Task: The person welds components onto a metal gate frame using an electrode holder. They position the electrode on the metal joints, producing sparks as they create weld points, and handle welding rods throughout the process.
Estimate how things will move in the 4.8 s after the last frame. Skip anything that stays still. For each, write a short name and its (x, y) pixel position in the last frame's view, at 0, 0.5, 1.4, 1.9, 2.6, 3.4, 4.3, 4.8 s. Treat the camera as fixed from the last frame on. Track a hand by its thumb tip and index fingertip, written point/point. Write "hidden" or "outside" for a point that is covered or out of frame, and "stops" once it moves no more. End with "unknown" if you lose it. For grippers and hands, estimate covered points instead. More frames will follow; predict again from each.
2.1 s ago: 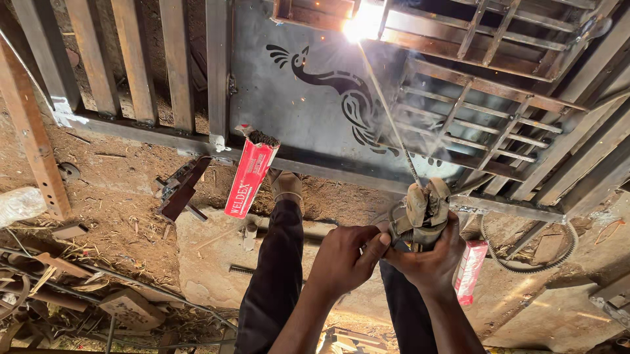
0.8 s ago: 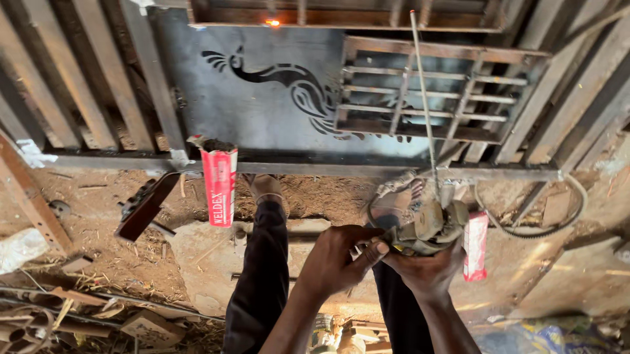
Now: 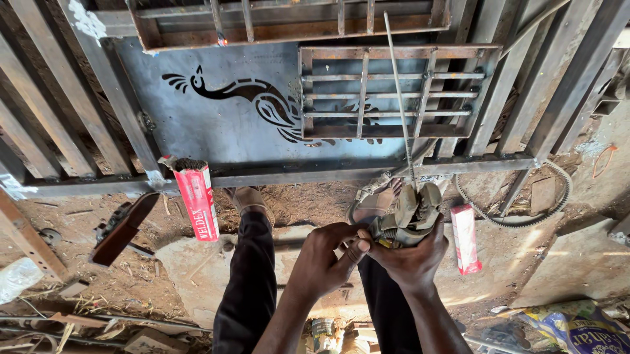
electrode holder with welding rod: (412, 217) (411, 150) (403, 132) (401, 128) (403, 124) (407, 121) (387, 124) (386, 123)
left hand: (370, 242)/(366, 232) (378, 221)/(350, 170) (372, 212)/(344, 160) (373, 210)/(345, 156) (372, 208)/(344, 149) (375, 204)/(344, 144) (359, 195)/(333, 153) (359, 194)/(330, 154)
right hand: (359, 240)/(431, 198) (356, 170)/(412, 136) (346, 157)/(404, 118) (347, 153)/(392, 126) (347, 150)/(393, 125) (355, 153)/(418, 117) (337, 154)/(378, 116) (337, 150)/(384, 109)

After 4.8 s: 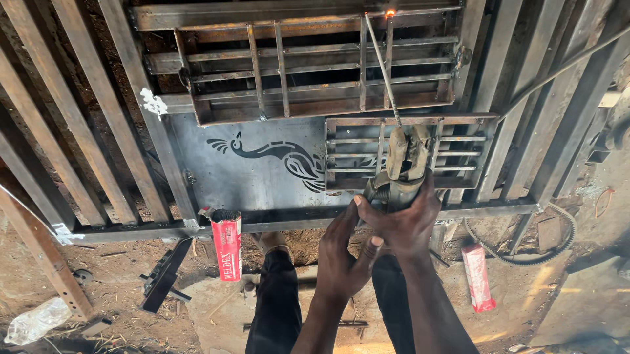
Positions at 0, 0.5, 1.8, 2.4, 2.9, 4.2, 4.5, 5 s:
electrode holder with welding rod: (405, 173) (406, 172) (405, 170) (404, 169) (403, 168) (395, 167) (368, 173) (331, 163)
left hand: (383, 237)/(354, 198) (381, 236)/(354, 198) (381, 234)/(353, 196) (380, 233)/(353, 194) (378, 233)/(352, 193) (373, 229)/(347, 192) (336, 220)/(339, 206) (319, 220)/(309, 191)
right hand: (362, 196)/(403, 161) (359, 198)/(410, 162) (360, 195)/(394, 167) (358, 194)/(397, 168) (358, 194)/(400, 161) (351, 190)/(392, 159) (326, 201)/(367, 164) (298, 197)/(334, 154)

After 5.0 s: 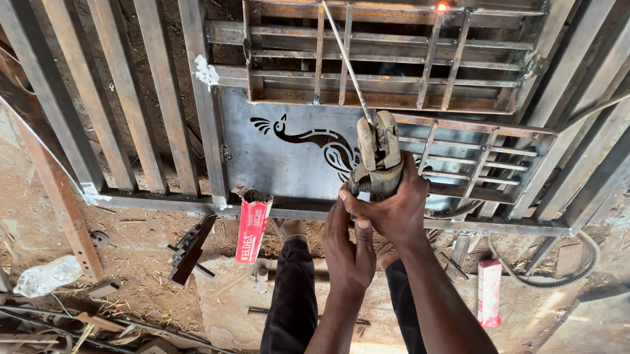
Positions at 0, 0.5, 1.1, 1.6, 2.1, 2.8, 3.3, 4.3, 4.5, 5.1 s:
electrode holder with welding rod: (380, 159) (376, 156) (376, 155) (376, 151) (380, 150) (388, 154) (380, 149) (440, 216) (434, 212) (335, 146)
left hand: (365, 215)/(349, 185) (364, 215)/(345, 186) (365, 212)/(358, 188) (365, 213)/(356, 187) (370, 214)/(350, 188) (373, 216)/(345, 184) (370, 214)/(349, 183) (417, 268)/(392, 243) (413, 264)/(388, 237) (362, 228)/(302, 208)
right hand: (341, 189)/(383, 152) (341, 187)/(375, 155) (344, 189)/(378, 157) (343, 184)/(377, 156) (349, 184)/(380, 151) (345, 184)/(384, 147) (345, 181)/(380, 151) (393, 238)/(428, 215) (387, 237)/(412, 212) (302, 184)/(324, 154)

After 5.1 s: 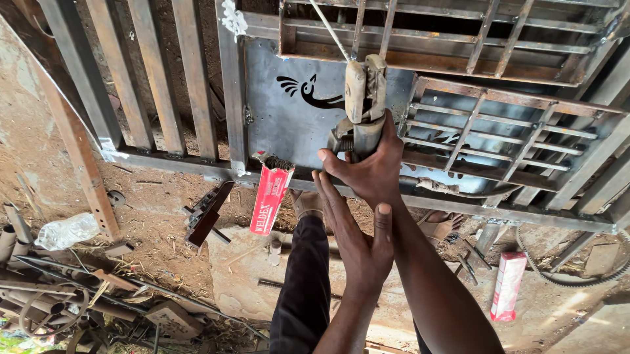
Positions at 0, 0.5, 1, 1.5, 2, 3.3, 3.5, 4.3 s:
electrode holder with welding rod: (364, 108) (417, 109) (374, 102) (374, 102) (372, 99) (376, 106) (387, 117) (349, 194)
left hand: (387, 203)/(321, 176) (404, 210)/(346, 169) (382, 200)/(323, 170) (381, 201)/(325, 172) (381, 200)/(325, 171) (378, 198)/(322, 170) (371, 199)/(326, 169) (408, 227)/(337, 190)
right hand: (323, 149)/(351, 117) (390, 123)/(402, 101) (333, 142)/(358, 111) (333, 142)/(359, 112) (332, 142)/(358, 109) (331, 145)/(356, 112) (344, 156)/(374, 125) (395, 255)/(376, 192)

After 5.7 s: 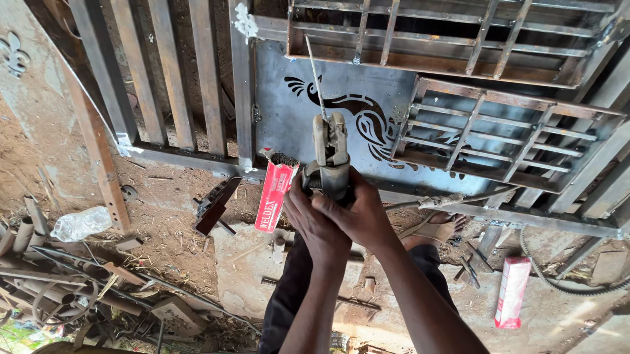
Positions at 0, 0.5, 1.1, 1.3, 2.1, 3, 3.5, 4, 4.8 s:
electrode holder with welding rod: (332, 159) (332, 151) (380, 106) (371, 102) (365, 107) (359, 111) (359, 110) (367, 123) (428, 249)
left hand: (333, 190)/(298, 173) (339, 192)/(301, 162) (348, 164)/(343, 124) (347, 158)/(339, 125) (341, 162)/(340, 144) (337, 162)/(335, 144) (334, 162)/(333, 146) (335, 171)/(334, 145) (246, 201)/(242, 191)
right hand: (313, 209)/(322, 178) (326, 188)/(329, 164) (343, 151)/(364, 119) (335, 138)/(355, 115) (333, 143)/(353, 123) (329, 145)/(348, 125) (328, 143)/(344, 129) (335, 154)/(354, 139) (403, 266)/(422, 246)

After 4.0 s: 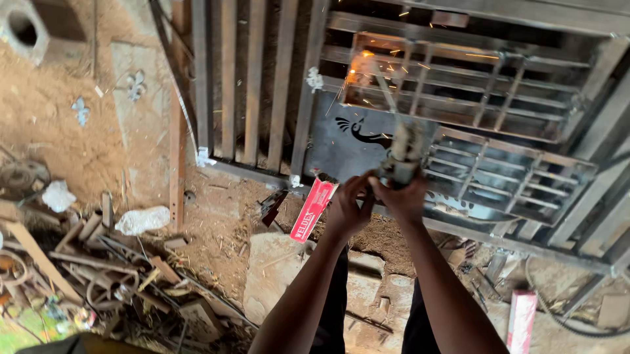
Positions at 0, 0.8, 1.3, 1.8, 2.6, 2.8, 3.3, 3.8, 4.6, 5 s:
electrode holder with welding rod: (404, 155) (446, 273) (452, 292) (476, 299) (547, 319) (544, 319) (536, 314) (515, 295) (481, 263) (471, 231)
left hand: (373, 190)/(375, 169) (296, 205)/(293, 197) (300, 205)/(299, 197) (313, 213)/(309, 204) (223, 203)/(226, 192) (226, 199)/(229, 189) (250, 204)/(249, 194) (348, 244)/(345, 230) (438, 263)/(432, 251) (445, 255)/(433, 244)
right hand: (373, 177)/(390, 167) (421, 286)/(441, 271) (429, 303)/(453, 285) (451, 312)/(472, 293) (509, 323)/(534, 312) (506, 321)/(530, 312) (497, 319)/(524, 304) (481, 301)/(508, 299) (452, 269)/(482, 263) (441, 249)/(461, 232)

